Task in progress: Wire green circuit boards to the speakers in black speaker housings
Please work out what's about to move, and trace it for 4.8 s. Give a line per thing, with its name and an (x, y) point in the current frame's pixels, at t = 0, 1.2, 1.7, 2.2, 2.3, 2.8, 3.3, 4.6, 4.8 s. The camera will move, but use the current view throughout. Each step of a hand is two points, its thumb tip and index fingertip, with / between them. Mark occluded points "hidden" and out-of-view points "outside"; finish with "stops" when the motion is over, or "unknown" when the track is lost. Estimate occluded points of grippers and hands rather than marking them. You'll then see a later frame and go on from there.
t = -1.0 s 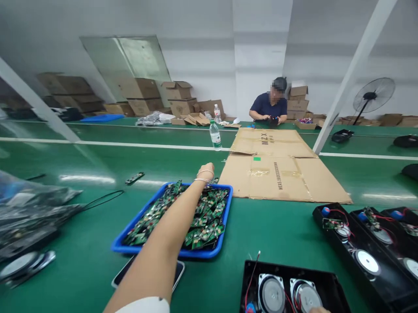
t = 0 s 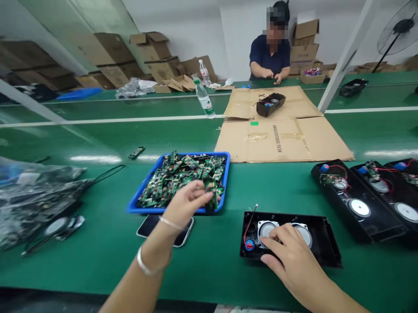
green circuit board: hidden (201, 250) (200, 254) (210, 264) (211, 264) (220, 256) (224, 278) (273, 240) (274, 239)
right hand: (264, 251)/(259, 240) (230, 261)/(230, 259) (218, 263)/(219, 271) (223, 263)/(223, 276) (224, 264)/(224, 277) (227, 261)/(225, 275) (298, 258)/(287, 244) (285, 246)/(280, 250) (285, 247)/(281, 250)

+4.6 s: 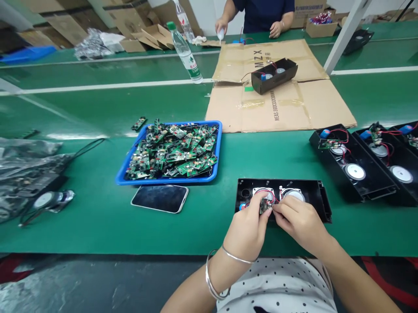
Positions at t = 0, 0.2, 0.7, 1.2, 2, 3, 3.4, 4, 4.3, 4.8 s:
green circuit board: (266, 204) (266, 203) (269, 207) (266, 207) (266, 201) (272, 205) (272, 209) (269, 209) (278, 212) (275, 212)
left hand: (267, 211)/(272, 194) (267, 210)/(276, 196) (267, 210)/(279, 205) (265, 211)/(276, 206) (267, 209)/(265, 189) (269, 211)/(280, 196) (270, 212)/(287, 200) (273, 206)/(260, 210) (270, 196)/(269, 211) (265, 201)/(265, 199)
right hand: (277, 209)/(273, 213) (277, 210)/(273, 212) (276, 209)/(271, 204) (276, 209)/(271, 203) (278, 210)/(278, 215) (276, 210)/(275, 215) (275, 208)/(273, 205) (302, 197)/(299, 190) (296, 198)/(293, 195) (295, 198)/(292, 195)

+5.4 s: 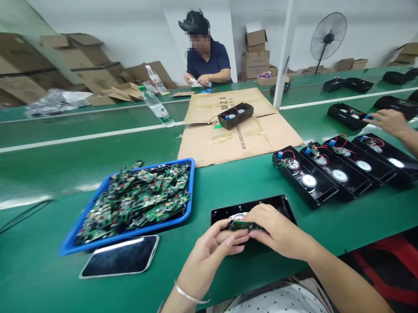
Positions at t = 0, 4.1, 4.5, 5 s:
black speaker housing: (235, 115) (254, 203) stops
left hand: (236, 233)/(235, 222) (238, 223)/(247, 223) (172, 144)/(170, 147) unknown

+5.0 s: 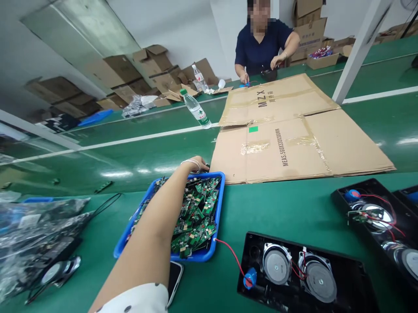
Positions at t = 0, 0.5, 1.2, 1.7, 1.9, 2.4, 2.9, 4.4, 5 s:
green circuit board: (186, 183) (163, 210) outside outside outside (195, 299) (197, 290) (203, 292) (207, 290)

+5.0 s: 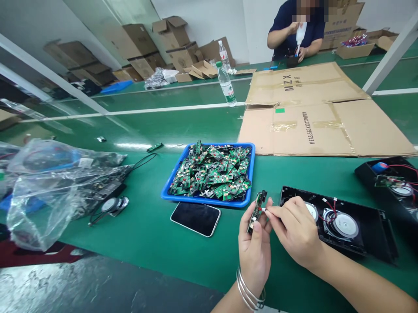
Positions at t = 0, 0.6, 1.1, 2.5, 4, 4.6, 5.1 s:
green circuit board: (257, 211) (260, 212) (261, 211) (298, 261) (326, 218) (322, 221) (318, 218)
left hand: (255, 220)/(253, 205) (258, 223)/(256, 206) (256, 223)/(254, 209) (308, 274)/(304, 252) (335, 225)/(336, 214) (332, 226)/(336, 221) (324, 220)/(326, 213)
right hand: (271, 212)/(268, 218) (272, 212)/(270, 217) (271, 216)/(270, 223) (334, 204)/(330, 200) (343, 229)/(334, 232) (334, 224)/(333, 214) (341, 222)/(334, 224)

